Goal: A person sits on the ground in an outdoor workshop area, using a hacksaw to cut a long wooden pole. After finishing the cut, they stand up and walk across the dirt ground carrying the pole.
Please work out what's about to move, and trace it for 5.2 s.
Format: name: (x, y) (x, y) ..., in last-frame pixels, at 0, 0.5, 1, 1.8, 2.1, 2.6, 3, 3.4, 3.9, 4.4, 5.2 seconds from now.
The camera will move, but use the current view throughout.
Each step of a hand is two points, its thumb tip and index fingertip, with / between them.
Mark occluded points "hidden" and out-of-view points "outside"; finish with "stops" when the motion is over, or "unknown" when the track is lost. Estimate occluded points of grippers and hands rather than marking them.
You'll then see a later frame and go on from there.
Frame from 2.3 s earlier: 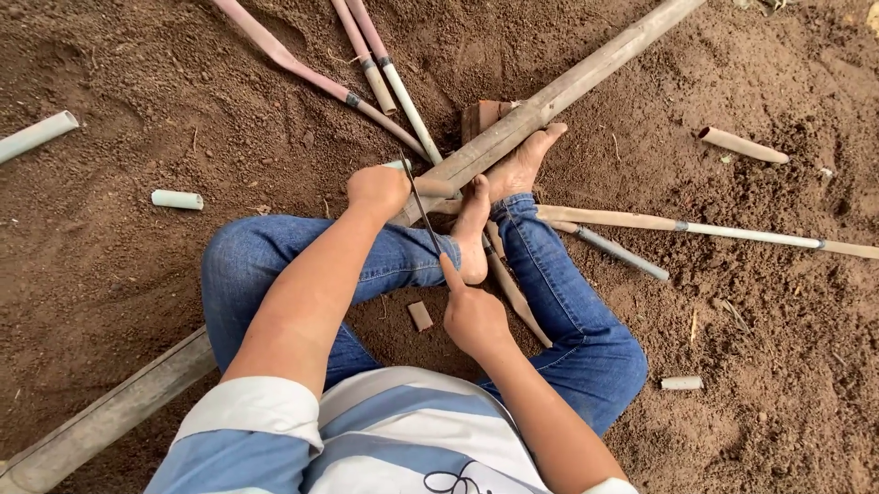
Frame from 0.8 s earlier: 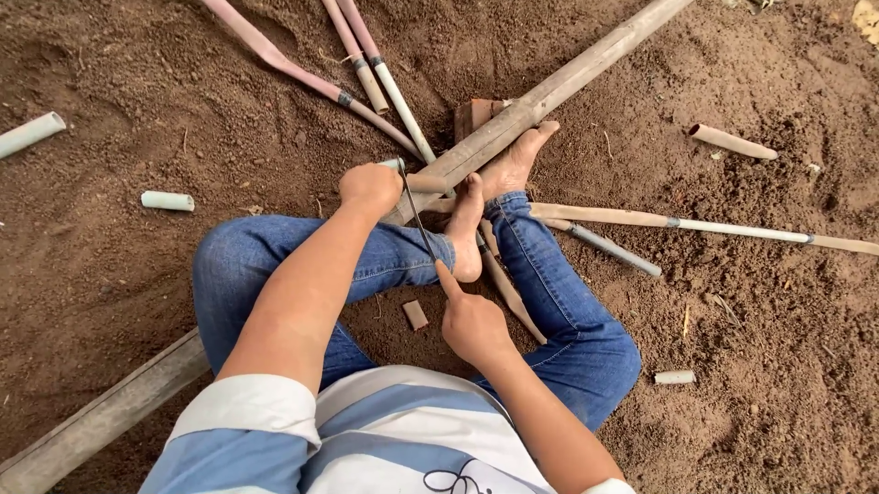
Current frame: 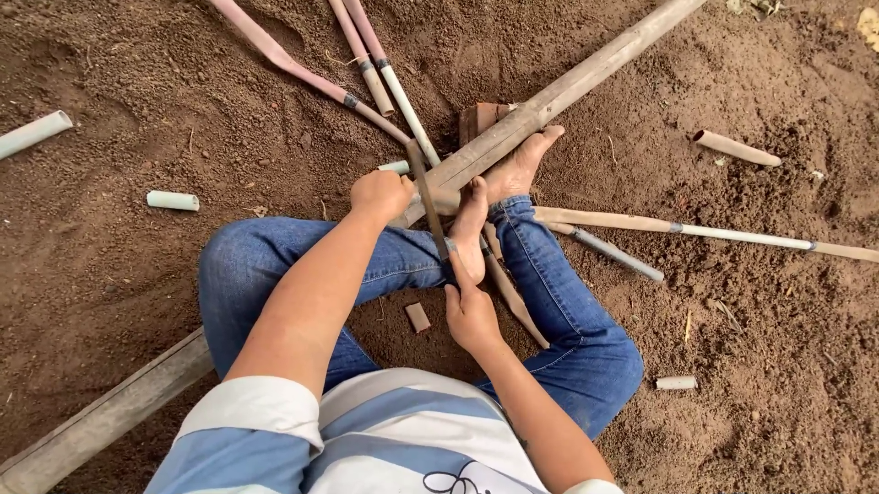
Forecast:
hacksaw blade with black taped handle: (431, 215) (456, 215) (433, 219) (428, 221) (432, 219) (441, 216) (442, 214) (439, 225) (443, 249) (440, 220) (432, 232)
short gray-brown pipe piece: (415, 198) (414, 191) (416, 189) (411, 188) (421, 194) (408, 168) (405, 170) (407, 171) (418, 186) (416, 191) (409, 188)
left hand: (401, 176)/(393, 203) (403, 176)/(392, 197) (404, 177)/(395, 196) (400, 175)/(387, 195) (408, 178)/(395, 202) (392, 157)/(371, 172) (392, 157)/(370, 176) (394, 159)/(376, 176) (405, 173)/(387, 191) (405, 177)/(391, 197) (390, 172)/(380, 199)
right hand: (453, 289)/(454, 251) (459, 287)/(475, 254) (456, 290)/(458, 266) (463, 304)/(461, 268) (469, 319)/(474, 282) (462, 308)/(466, 283) (465, 302)/(472, 289) (454, 315)/(462, 297) (459, 322)/(446, 307) (469, 298)/(472, 279) (466, 303)/(469, 288)

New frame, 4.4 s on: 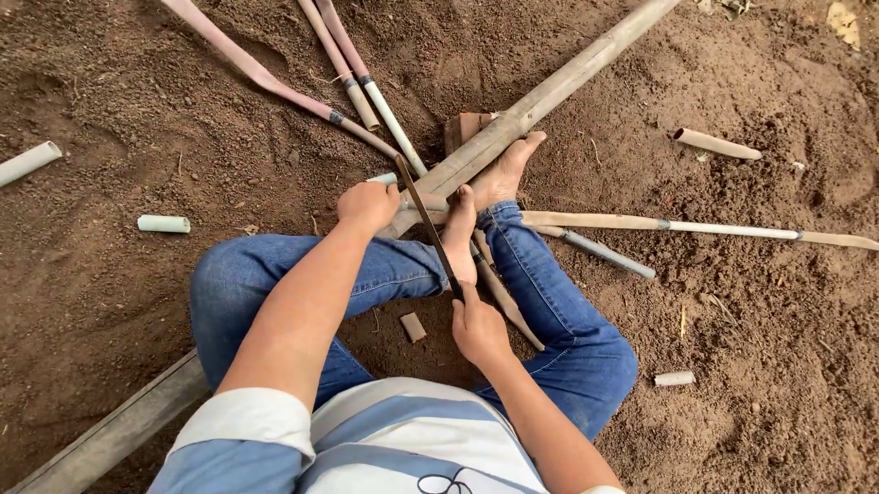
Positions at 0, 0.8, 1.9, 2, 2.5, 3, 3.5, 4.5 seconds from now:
left hand: (394, 188)/(382, 209) (379, 185)/(372, 211) (376, 183)/(375, 215) (379, 183)/(377, 214) (381, 183)/(378, 212) (381, 187)/(380, 207) (388, 192)/(390, 204) (393, 189)/(399, 198)
right hand: (463, 302)/(465, 283) (460, 307)/(463, 292) (452, 304)/(460, 291) (457, 310)/(462, 292) (452, 309)/(458, 293) (452, 306)/(457, 308) (460, 318)/(467, 297) (460, 309)/(466, 295)

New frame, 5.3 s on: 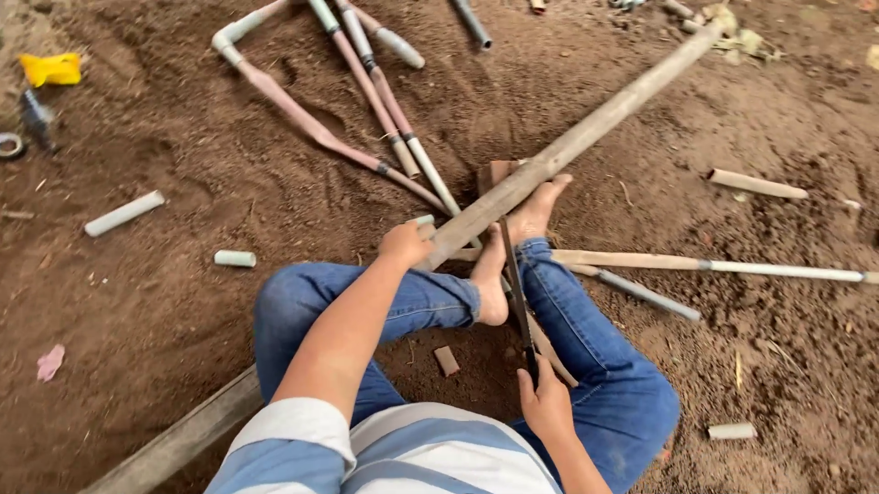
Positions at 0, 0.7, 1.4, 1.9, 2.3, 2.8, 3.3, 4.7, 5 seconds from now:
hacksaw blade with black taped handle: (518, 295) (510, 310) (605, 301) (645, 312) (628, 307) (572, 332) (583, 344) (515, 353) (485, 372)
short gray-brown pipe piece: (423, 233) (419, 229) (427, 229) (424, 224) (448, 220) (431, 253) (431, 289) (444, 285) (441, 271)
left hand: (429, 242)/(429, 232) (425, 239)/(419, 227) (439, 245)/(422, 222) (426, 230)/(426, 206) (449, 239)/(450, 209) (430, 277)/(432, 264) (424, 315)/(431, 307) (463, 239)/(451, 246) (474, 222)/(445, 233)
right hand: (522, 375)/(530, 356) (515, 379)/(524, 358) (615, 384)/(621, 371) (641, 396)/(650, 385) (622, 402)/(625, 381) (678, 413)/(669, 386) (736, 405)/(713, 373) (581, 433)/(588, 456) (550, 465)/outside

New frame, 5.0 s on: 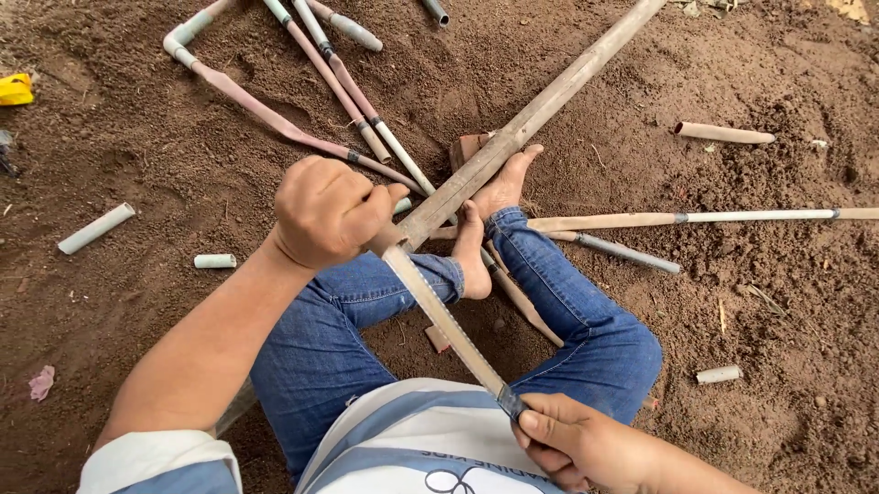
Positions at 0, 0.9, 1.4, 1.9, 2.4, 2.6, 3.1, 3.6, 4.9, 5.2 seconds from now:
hacksaw blade with black taped handle: (453, 333) (481, 281) (527, 268) (530, 232) (564, 298) (557, 240) (493, 210) (454, 293) (443, 243) (445, 213)
short gray-brown pipe piece: (380, 236) (397, 240) (434, 299) (448, 327) (456, 357) (469, 320) (393, 191) (392, 203) (336, 194) (381, 221)
left hand: (405, 184)/(379, 199) (403, 230)/(387, 233) (434, 315)/(426, 310) (448, 375)/(432, 355) (442, 400)/(439, 387) (475, 362)/(463, 351) (395, 185)/(379, 180) (411, 161)/(388, 176) (355, 190)/(363, 190) (394, 243)/(401, 218)
right hand: (523, 412)/(529, 440) (538, 323)/(541, 329) (621, 222)/(624, 233) (598, 82)/(611, 125) (600, 161)/(592, 188) (595, 124)/(657, 140) (561, 259)/(576, 260) (491, 372)/(497, 406) (491, 343)/(489, 313) (494, 321)/(490, 292)

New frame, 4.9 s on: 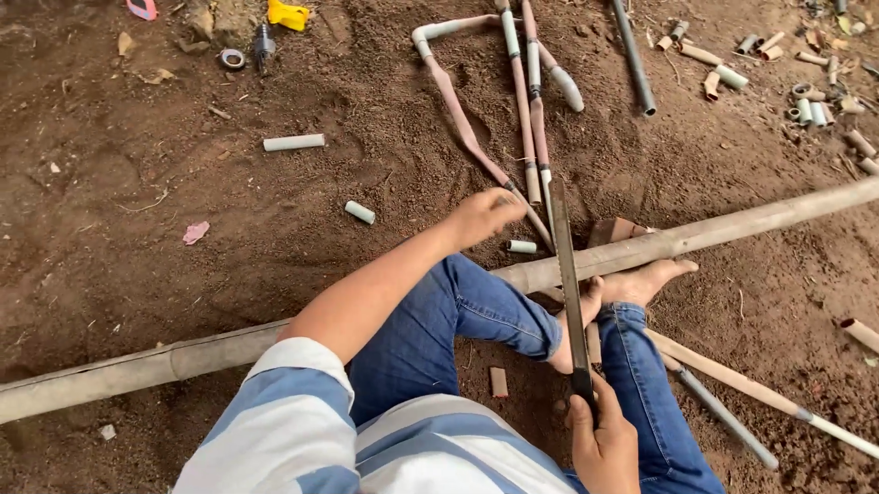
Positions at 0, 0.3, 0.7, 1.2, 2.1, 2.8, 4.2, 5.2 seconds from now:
hacksaw blade with black taped handle: (571, 291) (590, 265) (619, 230) (540, 234) (533, 253) (544, 257) (569, 243) (586, 242)
short gray-brown pipe piece: (503, 206) (535, 245) (560, 298) (582, 319) (603, 332) (588, 336) (586, 336) (595, 330)
left hand: (525, 209)/(523, 212) (538, 269)/(552, 251) (566, 320)/(575, 312) (582, 347)/(600, 351) (609, 351)/(615, 352) (585, 350)/(586, 355) (580, 357)/(602, 358) (607, 348)/(601, 336)
right hand: (577, 403)/(584, 375) (591, 385)/(599, 357) (618, 357)/(606, 333) (567, 334)/(597, 335) (579, 344)/(616, 338) (583, 352)/(613, 351) (589, 349)/(609, 345) (591, 344)/(618, 348)

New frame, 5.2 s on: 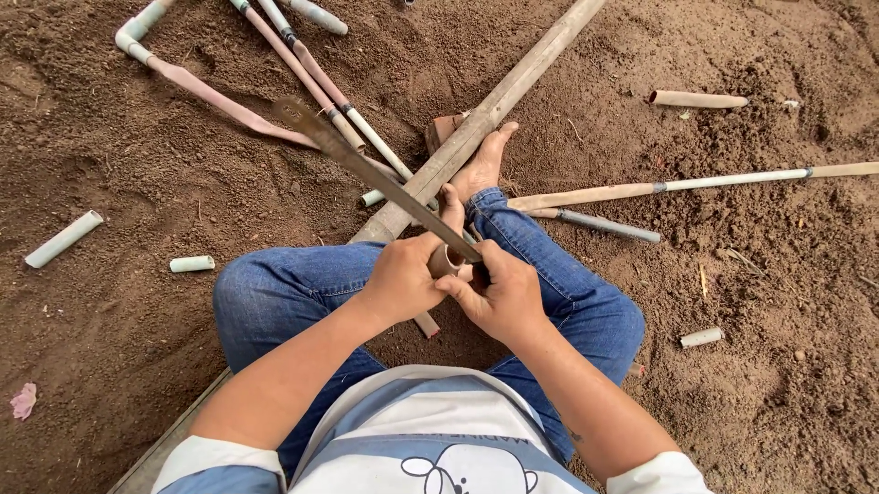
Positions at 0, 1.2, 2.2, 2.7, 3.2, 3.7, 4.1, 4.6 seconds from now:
hacksaw blade with black taped handle: (385, 185) (419, 248) (471, 169) (360, 239) (355, 269) (361, 227) (375, 236) (347, 286)
short gray-brown pipe piece: (442, 262) (436, 301) (432, 262) (423, 294) (428, 305) (430, 290) (428, 287) (432, 304)
left hand: (460, 272)/(450, 264) (453, 309)/(459, 312) (431, 282)/(434, 219) (436, 316)/(433, 314) (440, 344)/(430, 337) (433, 312)/(445, 305) (447, 288)/(433, 210) (442, 331)/(431, 329)
right hand: (438, 280)/(468, 267) (455, 323)/(479, 261) (472, 288)/(491, 277) (427, 318)/(456, 280) (429, 334)/(454, 292) (430, 306)/(457, 294) (439, 290)/(459, 295) (429, 331)/(459, 292)

